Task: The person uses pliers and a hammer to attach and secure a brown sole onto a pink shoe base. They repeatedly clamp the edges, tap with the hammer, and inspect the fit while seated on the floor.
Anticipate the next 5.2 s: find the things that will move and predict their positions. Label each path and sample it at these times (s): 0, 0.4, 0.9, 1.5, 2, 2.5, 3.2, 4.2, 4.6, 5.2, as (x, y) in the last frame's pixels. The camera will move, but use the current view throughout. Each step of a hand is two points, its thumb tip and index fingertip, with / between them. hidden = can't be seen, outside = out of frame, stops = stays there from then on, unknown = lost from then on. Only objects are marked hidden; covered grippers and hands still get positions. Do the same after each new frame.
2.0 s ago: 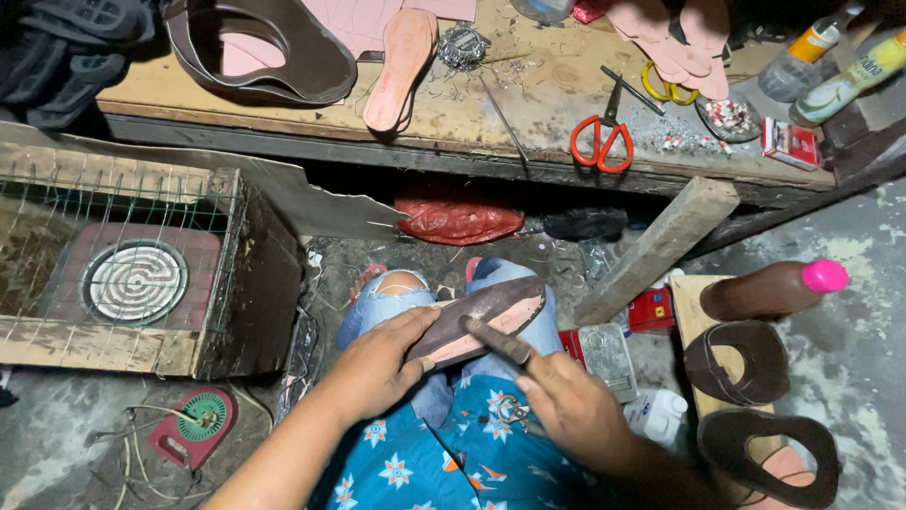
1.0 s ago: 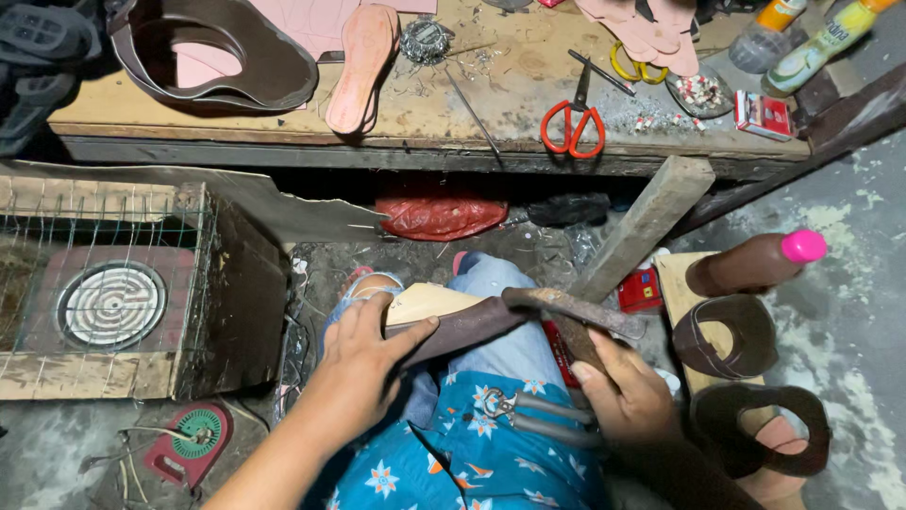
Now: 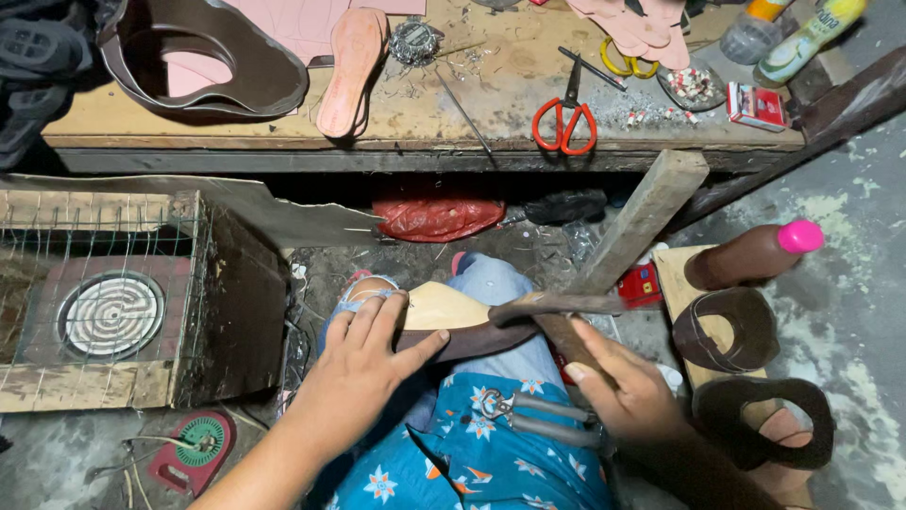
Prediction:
brown shoe on a wooden last: (456, 326) (454, 322) (454, 322) (439, 325) (423, 334) (423, 331) (417, 286) (483, 359) (497, 381) (430, 306)
hammer with a wooden handle: (562, 333) (547, 347) (556, 348) (611, 310) (536, 309) (546, 290) (549, 109) (567, 117) stops
left hand: (399, 367)/(442, 330) (397, 359)/(420, 313) (403, 356)/(422, 310) (387, 364)/(387, 324) (374, 360)/(366, 318) (383, 356)/(372, 329) (373, 249)/(441, 260) (457, 304)/(505, 321) (461, 310)/(512, 316) (389, 266)/(437, 259)
right hand: (571, 373)/(573, 319) (554, 388)/(554, 339) (556, 385)/(559, 342) (609, 342)/(620, 291) (538, 343)/(548, 295) (554, 327)/(556, 285) (554, 128)/(562, 92) (500, 289)/(473, 294) (511, 399)/(470, 358) (546, 290)/(503, 279)

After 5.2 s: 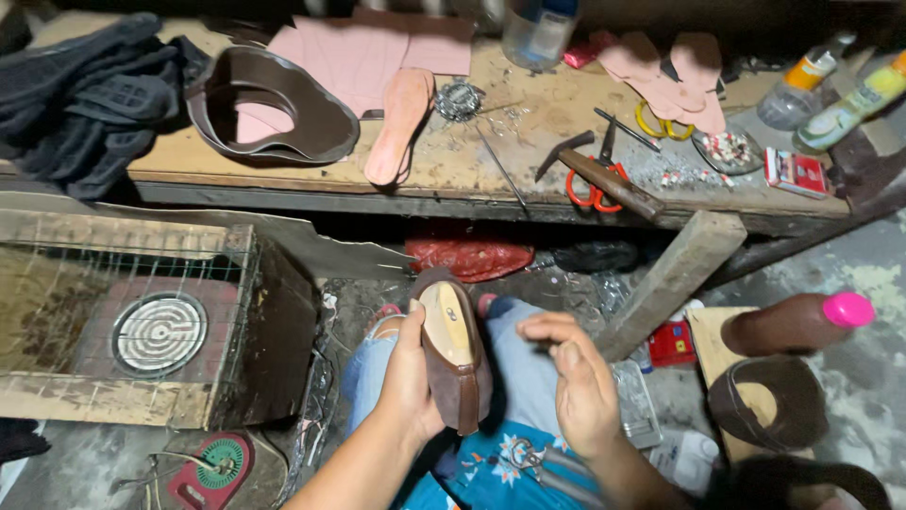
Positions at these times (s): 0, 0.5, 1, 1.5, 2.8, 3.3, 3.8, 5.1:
brown shoe on a wooden last: (453, 350) (428, 351) (426, 368) (435, 365) (363, 351) (366, 349) (373, 348) (387, 343)
grey-handled pliers: (555, 465) hidden hidden hidden (449, 424) (397, 430) (413, 420) (474, 392)
left hand: (416, 307)/(464, 304) (388, 312)/(433, 312) (374, 333)/(422, 320) (414, 414)/(443, 454) (325, 279)/(354, 286) (342, 294)/(367, 297) (352, 299)/(375, 303) (380, 296)/(393, 292)
right hand: (571, 348)/(529, 332) (478, 377)/(467, 361) (472, 401)/(457, 364) (450, 381)/(456, 312) (456, 458)/(424, 385) (407, 428)/(358, 420) (411, 423)/(385, 421) (478, 418)/(450, 394)

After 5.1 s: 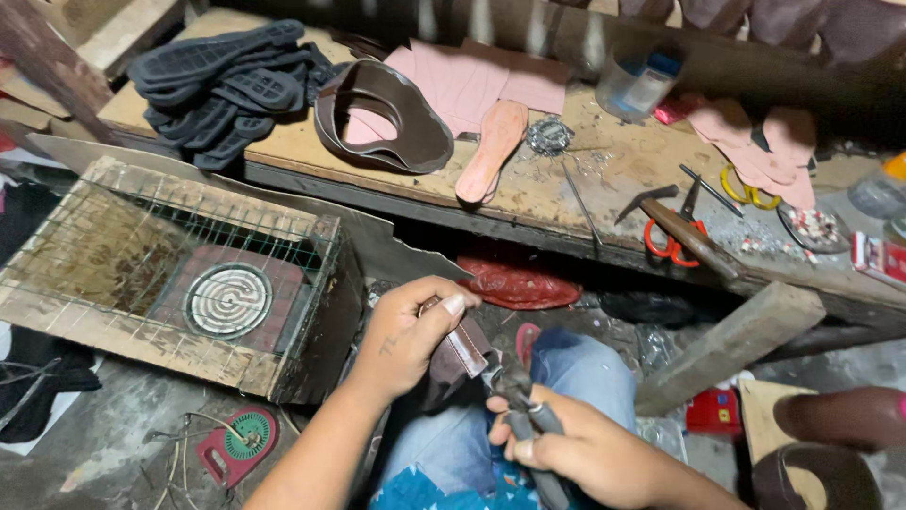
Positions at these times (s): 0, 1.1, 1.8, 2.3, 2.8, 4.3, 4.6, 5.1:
brown shoe on a wooden last: (453, 351) (469, 380) (508, 343) (458, 358) (455, 387) (438, 382) (451, 375) (470, 435)
grey-handled pliers: (527, 418) (526, 407) (541, 380) (512, 382) (529, 465) (516, 460) (494, 457) (598, 502)
left hand: (457, 305)/(466, 304) (466, 336)/(457, 348) (490, 285)/(481, 305) (453, 283)/(445, 305) (453, 341)/(444, 354) (433, 333)/(429, 347) (449, 316)/(448, 334) (446, 349)/(491, 351)
right hand: (526, 444)/(499, 415) (498, 423)/(497, 405) (540, 400)/(554, 370) (494, 404)/(500, 376) (517, 446)/(482, 448) (503, 436)/(465, 439) (468, 439)/(446, 436) outside/(575, 474)

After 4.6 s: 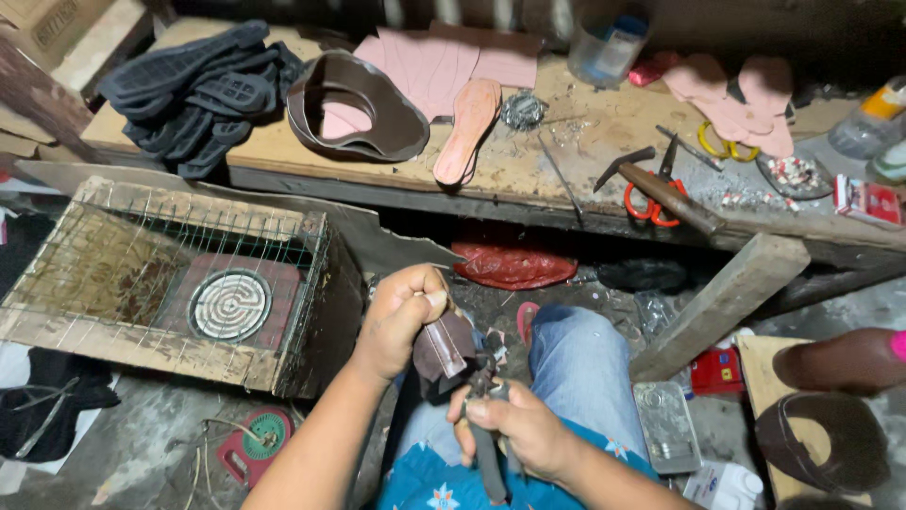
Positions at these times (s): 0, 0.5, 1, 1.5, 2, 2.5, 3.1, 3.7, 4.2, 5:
brown shoe on a wooden last: (444, 350) (464, 401) (465, 354) (450, 332) (470, 358) (482, 381) (496, 386) (483, 367) (479, 377) (518, 332)
grey-handled pliers: (490, 421) (601, 459) (594, 462) (584, 468) (584, 468) (584, 468) (584, 468) hidden hidden (556, 402)
left hand: (436, 294)/(439, 311) (432, 322)/(479, 323) (441, 281)/(469, 289) (446, 266)/(455, 257) (465, 304)/(482, 267) (448, 330)/(488, 335) (481, 349)/(513, 362) (452, 335)/(454, 334) (456, 280)/(466, 291) (513, 327)/(521, 293)
right hand: (467, 409)/(447, 409) (603, 482)/(579, 437) (510, 420)/(519, 358) (475, 306)/(467, 289) (518, 266)/(501, 251) (519, 317)/(503, 321) (514, 339)/(500, 304) (515, 345)/(495, 340) (557, 430)/(574, 402) (554, 435)/(530, 380)

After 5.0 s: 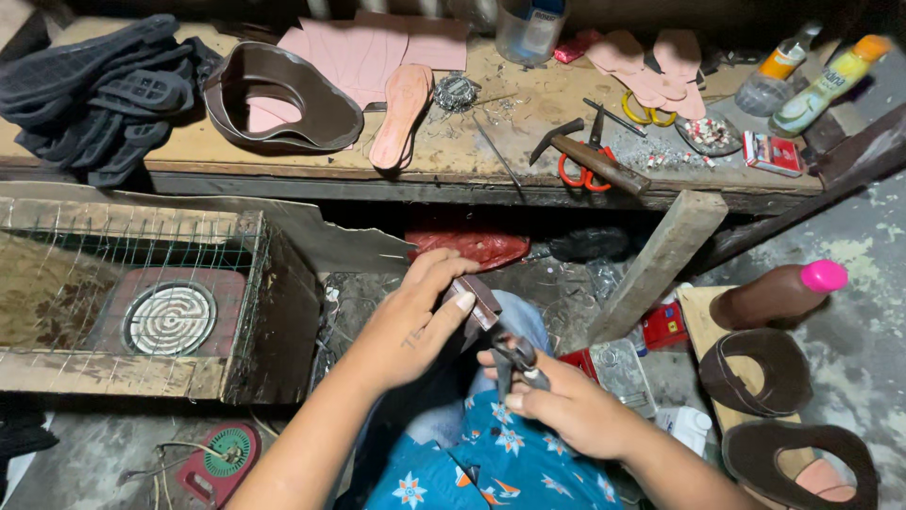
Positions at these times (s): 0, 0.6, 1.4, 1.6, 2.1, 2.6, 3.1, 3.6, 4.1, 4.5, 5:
brown shoe on a wooden last: (471, 305) (481, 323) (444, 313) (446, 319) (467, 340) (440, 326) (440, 331) (460, 338) (437, 307) (452, 303) (479, 321)
grey-handled pliers: (512, 364) (514, 366) (480, 342) (479, 344) (496, 368) (470, 356) (470, 387) (485, 364) (472, 358) (483, 335) (506, 338)
left hand: (465, 299)/(470, 266) (476, 326)/(479, 291) (445, 313)/(448, 278) (447, 318)/(450, 283) (471, 350)/(470, 305) (444, 336)/(444, 297) (426, 340)/(427, 309) (449, 359)/(451, 316) (431, 315)/(433, 278) (446, 314)/(441, 280) (471, 338)/(468, 301)
right hand: (517, 400)/(491, 352) (511, 385)/(522, 363) (498, 366)/(488, 313) (481, 370)/(484, 318) (511, 400)/(528, 381) (476, 379)/(489, 357) (454, 390)/(447, 386) (493, 389)/(490, 364) (454, 352)/(435, 328) (471, 352)/(465, 334) (526, 362)/(527, 338)

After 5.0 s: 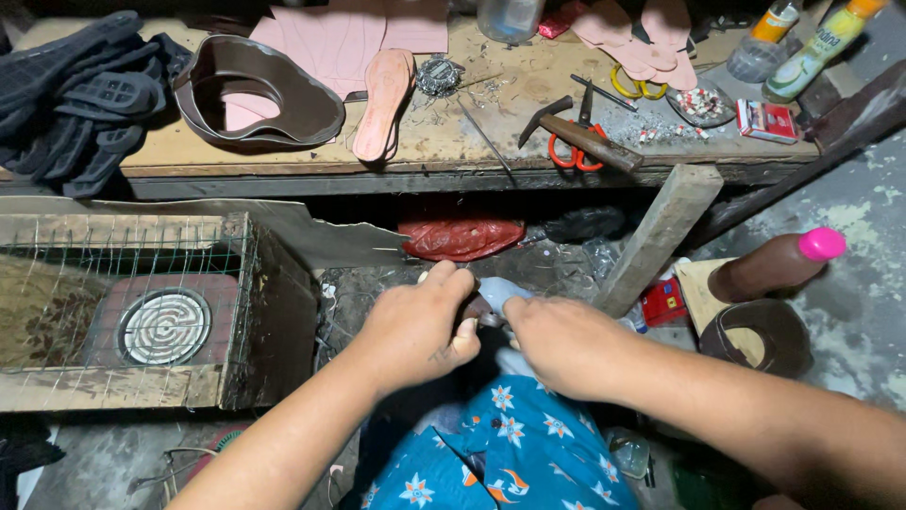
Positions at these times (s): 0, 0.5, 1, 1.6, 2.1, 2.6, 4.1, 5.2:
brown shoe on a wooden last: (476, 312) (453, 322) (455, 328) (458, 331) (446, 331) (437, 328) (428, 332) (421, 340)
grey-handled pliers: (504, 329) (476, 334) (469, 350) (466, 360) (454, 363) (441, 358) (429, 365) (409, 381)
left hand: (469, 330)/(464, 292) (453, 328)/(442, 305) (450, 341)/(443, 317) (452, 345)/(438, 324) (437, 349)/(425, 324) (423, 345)/(409, 320) (403, 357)/(390, 325) (382, 366)/(368, 333)
right hand: (526, 349)/(526, 326) (486, 343)/(488, 326) (479, 365)/(487, 352) (474, 372)/(478, 358) (458, 374)/(465, 360) (446, 374)/(458, 356) (429, 393)/(450, 378) (396, 412)/(424, 397)

